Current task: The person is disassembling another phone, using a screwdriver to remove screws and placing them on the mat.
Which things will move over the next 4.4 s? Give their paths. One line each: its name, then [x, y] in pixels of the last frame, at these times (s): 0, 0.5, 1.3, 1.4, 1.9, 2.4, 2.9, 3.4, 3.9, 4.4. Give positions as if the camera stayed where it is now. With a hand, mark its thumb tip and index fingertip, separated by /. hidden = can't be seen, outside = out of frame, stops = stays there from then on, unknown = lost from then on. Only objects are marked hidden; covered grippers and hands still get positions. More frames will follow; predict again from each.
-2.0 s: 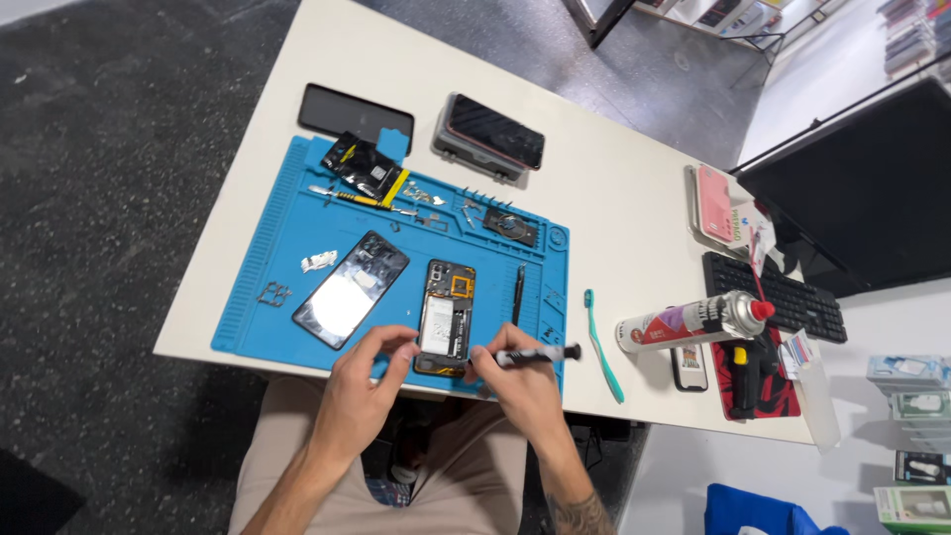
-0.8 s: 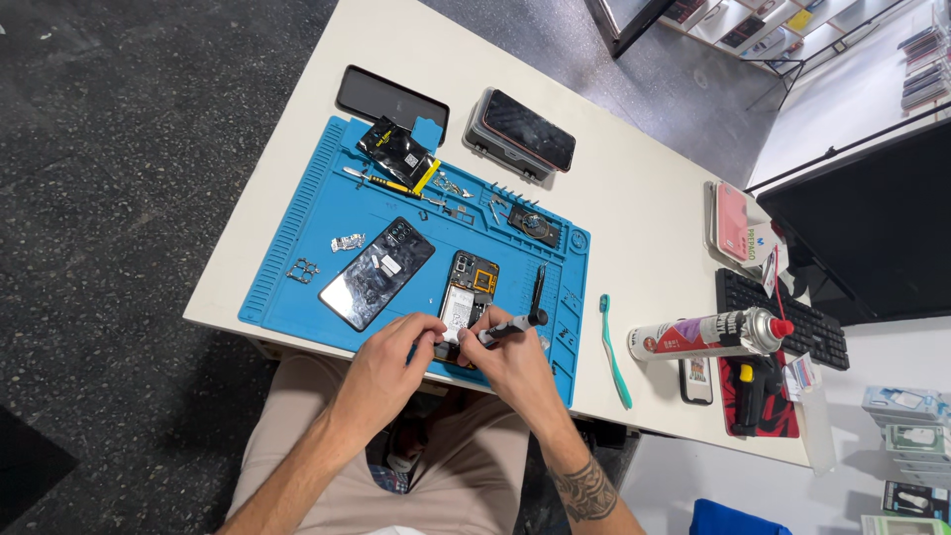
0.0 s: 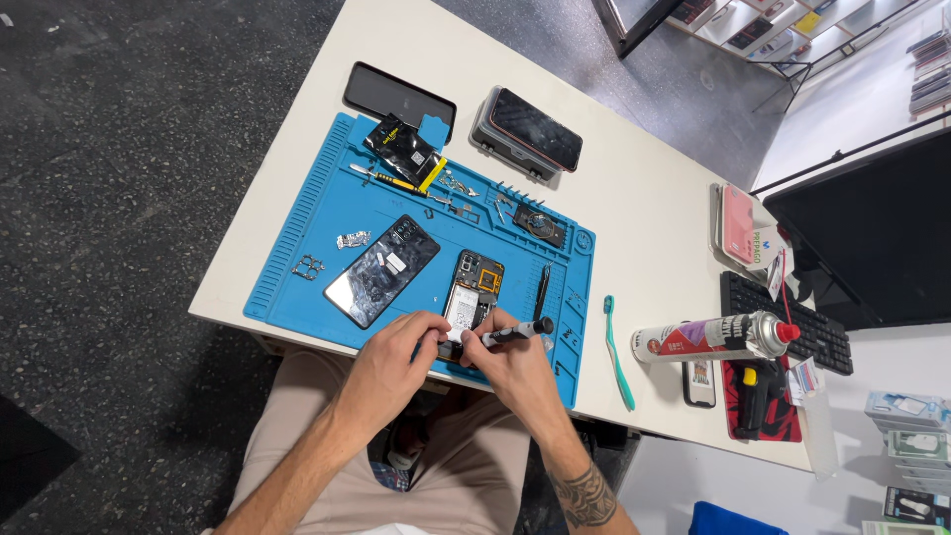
black and white precision screwdriver: [513, 333] [517, 342] [529, 370] [531, 370] [534, 369] [532, 372] [530, 372] [525, 339] [525, 342] [512, 350]
left hand: [432, 332]/[449, 335] [432, 332]/[448, 335] [452, 354]/[451, 351] [451, 355]/[453, 354] [453, 351]/[449, 355] [453, 353]/[445, 358] [453, 357]/[451, 355] [445, 355]/[459, 337] [446, 351]/[458, 334] [516, 362]/[525, 340]
right hand: [460, 334]/[468, 348] [464, 337]/[469, 351] [472, 348]/[474, 358] [473, 347]/[474, 359] [476, 346]/[478, 359] [473, 349]/[478, 362] [468, 350]/[472, 358] [474, 336]/[482, 351] [476, 338]/[479, 353] [473, 368]/[478, 353]

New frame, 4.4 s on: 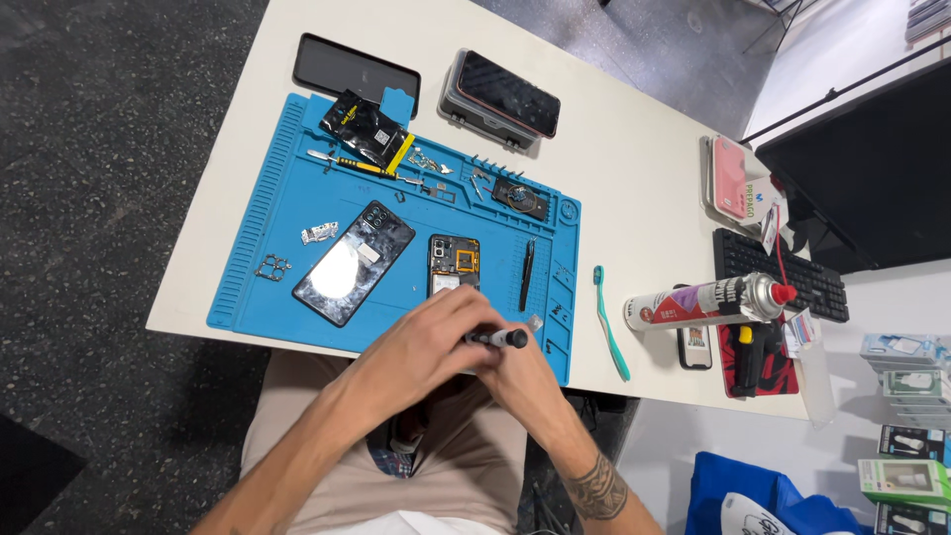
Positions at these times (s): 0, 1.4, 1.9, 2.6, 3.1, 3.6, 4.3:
black and white precision screwdriver: [495, 339] hidden hidden [525, 336] [576, 434] [595, 422] [599, 420]
left hand: [497, 354]/[506, 329] [434, 325]/[443, 315] [435, 318]/[443, 315] [456, 276]/[460, 276] [545, 204]/[554, 211] [560, 206]/[559, 212] [559, 205]/[553, 213]
right hand: [457, 359]/[462, 342] [469, 319]/[504, 320] [478, 328]/[505, 321] [515, 340]/[520, 330] [595, 414]/[588, 430] [617, 400]/[607, 420] [618, 415]/[592, 394]

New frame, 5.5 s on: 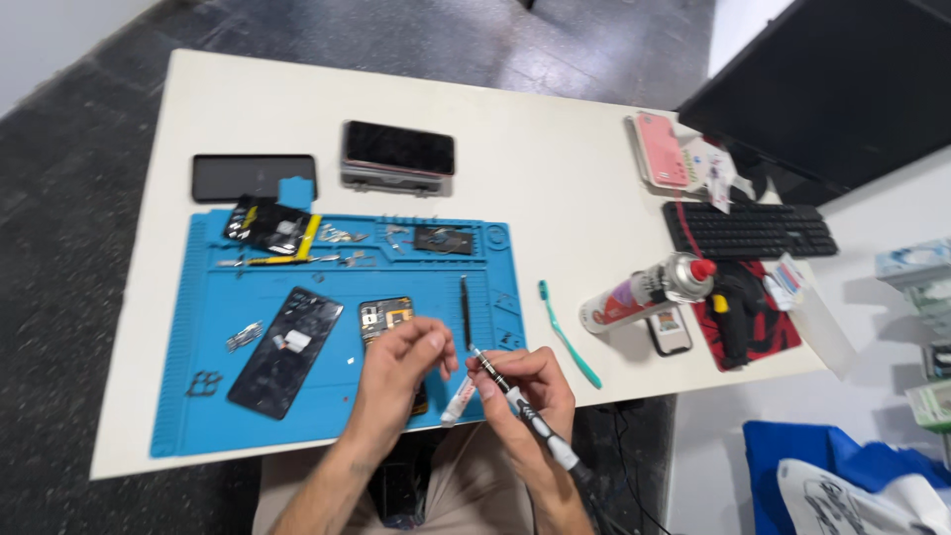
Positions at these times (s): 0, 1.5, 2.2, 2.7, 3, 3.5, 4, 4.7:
black and white precision screwdriver: [523, 409] [485, 437] [438, 379] [418, 382] [398, 384] [375, 409] hidden hidden
left hand: [442, 336]/[451, 343] [396, 413]/[404, 405] [326, 400]/[343, 385] [329, 400]/[349, 389] [384, 406]/[381, 393] [385, 431]/[376, 368] [390, 426]/[380, 367] [391, 425]/[380, 368]
right hand: [484, 379]/[500, 373] [426, 415]/[443, 425] [389, 391]/[403, 403] [378, 399]/[396, 402] [383, 409]/[384, 398] [359, 421]/[389, 400] [358, 397]/[402, 384] [372, 403]/[401, 389]

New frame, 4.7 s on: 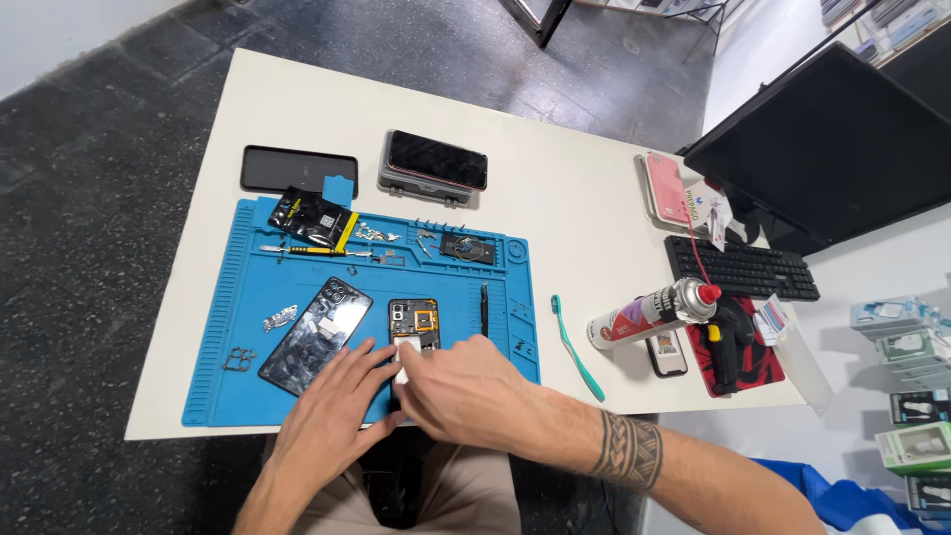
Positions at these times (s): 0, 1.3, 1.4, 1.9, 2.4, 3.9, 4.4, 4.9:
black and white precision screwdriver: hidden hidden [414, 370] [550, 439] [561, 433] [521, 466] [519, 462] [470, 386]
opened phone with exposed battery: [415, 333] [416, 336] [417, 344] [422, 362] [422, 362] [422, 362] [422, 362] [409, 359]
left hand: [409, 416]/[402, 361] [404, 418]/[402, 369] [400, 415]/[401, 363] [503, 253]/[499, 260] [516, 254]/[514, 257] [435, 422]/[423, 419] [439, 435]/[435, 419] [387, 398]/[390, 385]
right hand: [400, 390]/[426, 379] [395, 379]/[421, 368] [416, 380]/[414, 361] [555, 434]/[539, 434] [564, 421]/[546, 426] [459, 438]/[474, 439] [460, 438]/[475, 441] [426, 396]/[438, 407]

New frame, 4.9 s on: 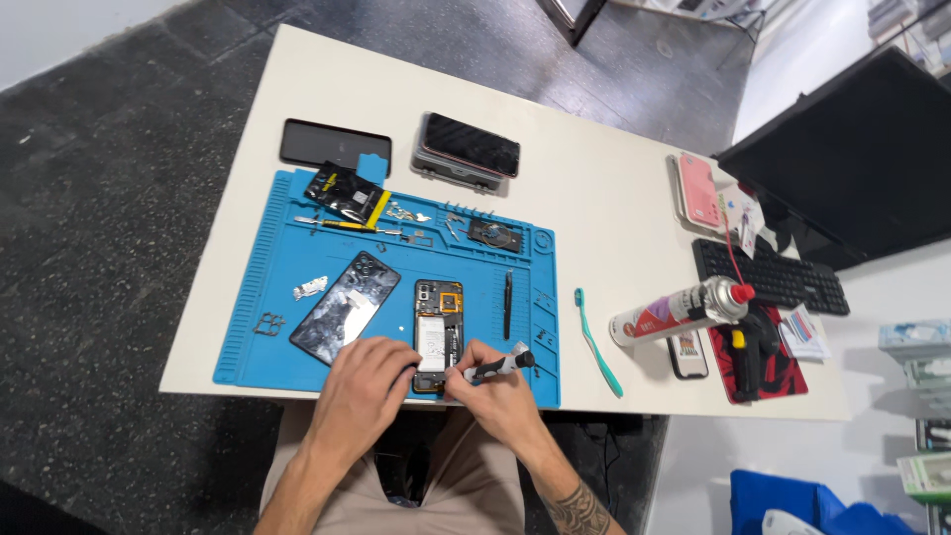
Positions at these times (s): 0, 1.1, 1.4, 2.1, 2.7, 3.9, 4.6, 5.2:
black and white precision screwdriver: [496, 367] [465, 364] [458, 369] hidden hidden hidden [570, 429] [578, 443]
opened phone with exposed battery: [437, 336] [447, 329] [450, 327] [452, 317] [451, 317] [451, 321] stops
left hand: [413, 372]/[418, 360] [456, 387]/[450, 370] [436, 384]/[448, 353] [433, 366]/[456, 336] [429, 365]/[455, 337] [430, 370]/[449, 351] [521, 265]/[515, 271] [537, 238]/[535, 239]
right hand: [452, 374]/[463, 385] [468, 373]/[493, 371] [466, 367]/[492, 361] [456, 349]/[489, 350] [456, 352]/[491, 352] [471, 357]/[488, 356] [584, 421]/[578, 414] [595, 428]/[562, 412]

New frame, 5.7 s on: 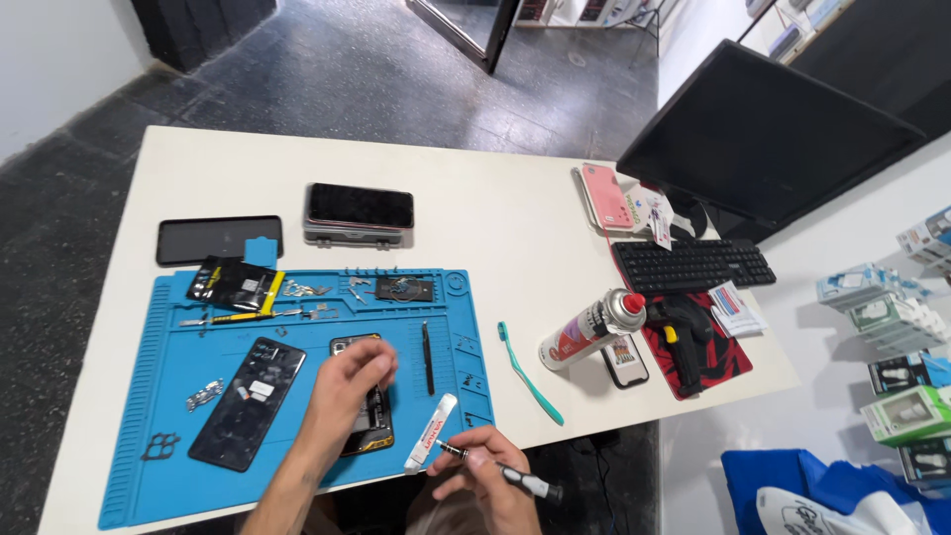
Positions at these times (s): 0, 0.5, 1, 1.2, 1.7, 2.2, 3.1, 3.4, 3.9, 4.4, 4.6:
black and white precision screwdriver: [502, 471] [454, 485] [439, 493] [433, 504] [426, 501] [429, 495] [433, 444] [422, 437] [413, 436] [398, 422] [373, 427]
opened phone with exposed battery: [367, 407] [367, 407] [367, 407] [367, 407] [367, 407] [367, 407] [354, 395] stops
left hand: [389, 357]/[396, 360] [330, 427]/[335, 415] [329, 447]/[336, 433] [330, 450]/[337, 435] [347, 458]/[341, 427] [355, 465]/[354, 437] [352, 464]/[344, 428] [353, 463]/[345, 427] [352, 464]/[348, 428] [379, 443]/[378, 432] [368, 439]/[371, 419]
right hand: [468, 449]/[449, 445] [399, 459]/[389, 451] [374, 464]/[378, 462] [370, 477]/[376, 463] [360, 476]/[363, 472] [361, 476]/[366, 471] [381, 455]/[385, 452] [379, 455]/[378, 448] [375, 455]/[376, 449] [374, 450]/[371, 392] [368, 436]/[407, 418]

